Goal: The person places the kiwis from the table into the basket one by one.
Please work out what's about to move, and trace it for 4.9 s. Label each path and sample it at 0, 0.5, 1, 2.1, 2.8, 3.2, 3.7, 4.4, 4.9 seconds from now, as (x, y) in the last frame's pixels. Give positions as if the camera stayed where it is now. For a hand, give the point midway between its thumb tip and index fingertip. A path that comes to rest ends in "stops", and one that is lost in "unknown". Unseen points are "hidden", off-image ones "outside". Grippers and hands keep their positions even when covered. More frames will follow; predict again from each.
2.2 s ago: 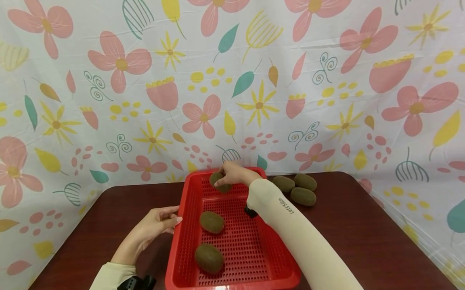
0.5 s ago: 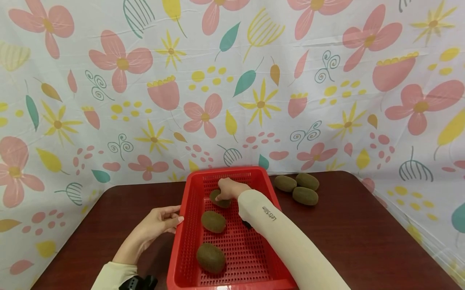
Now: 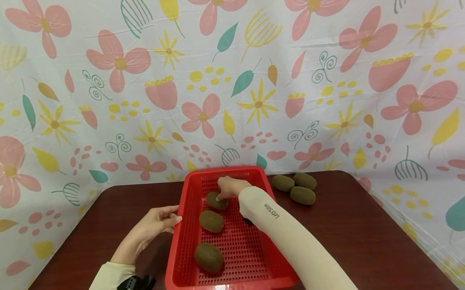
brown kiwi: (303, 196) (303, 196) (303, 196) (303, 196) (302, 195) (301, 197) (301, 195) (294, 189) (290, 182)
right hand: (226, 198) (225, 191) (231, 178) (292, 177) (308, 189) (307, 194) (306, 193) (299, 187) (294, 181)

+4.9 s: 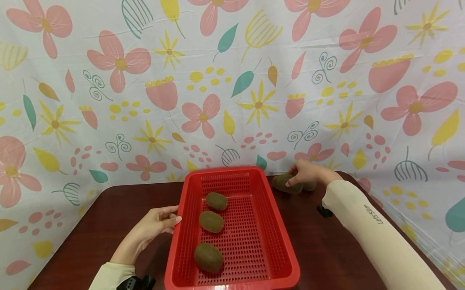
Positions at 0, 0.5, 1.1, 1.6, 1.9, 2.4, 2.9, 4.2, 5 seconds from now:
brown kiwi: (290, 183) (283, 176) (270, 169) (253, 169) (246, 172) (236, 181) (238, 190) (242, 205) (244, 203)
right hand: (294, 181) (288, 176) (275, 169) (259, 168) (250, 169) (244, 182) (246, 187) (249, 202) (246, 193)

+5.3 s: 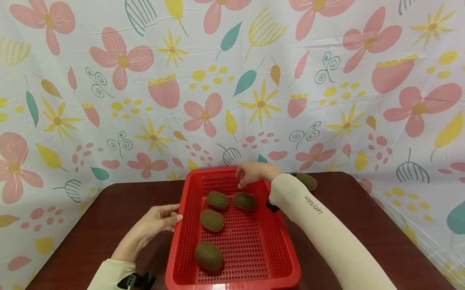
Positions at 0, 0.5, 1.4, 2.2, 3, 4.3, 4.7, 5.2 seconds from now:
brown kiwi: (283, 182) (283, 182) (283, 182) (283, 183) (283, 184) (281, 172) (278, 168) (267, 165)
right hand: (245, 182) (266, 161) (288, 174) (289, 179) (289, 182) (289, 175) (287, 169) (274, 164)

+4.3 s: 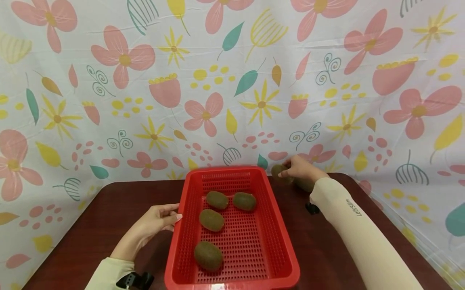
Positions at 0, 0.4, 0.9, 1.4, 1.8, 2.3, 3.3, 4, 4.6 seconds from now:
brown kiwi: (282, 172) (278, 168) (267, 165) (251, 166) (239, 174) (230, 192) (237, 218) (238, 222) (238, 222)
right hand: (289, 175) (287, 170) (274, 164) (256, 165) (243, 173) (235, 192) (240, 216) (240, 214) (238, 194)

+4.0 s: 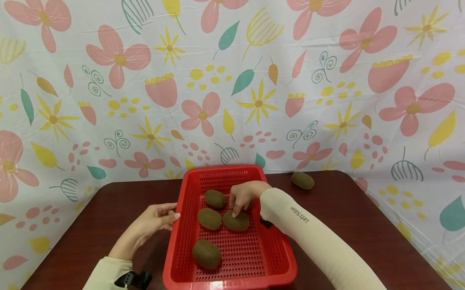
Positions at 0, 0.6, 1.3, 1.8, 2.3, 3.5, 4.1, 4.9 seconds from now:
brown kiwi: (303, 180) (303, 180) (303, 180) (303, 180) (303, 180) (303, 180) (300, 181) (294, 175)
right hand: (238, 213) (236, 193) (263, 164) (293, 167) (307, 172) (308, 183) (305, 183) (299, 172)

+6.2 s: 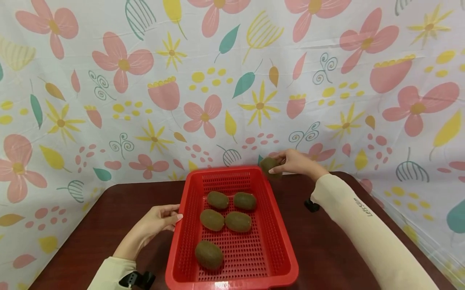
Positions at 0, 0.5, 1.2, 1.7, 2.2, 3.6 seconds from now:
brown kiwi: (272, 168) (254, 171) (232, 191) (227, 213) (225, 230) (237, 248)
right hand: (278, 165) (261, 170) (240, 191) (233, 214) (235, 229) (243, 246)

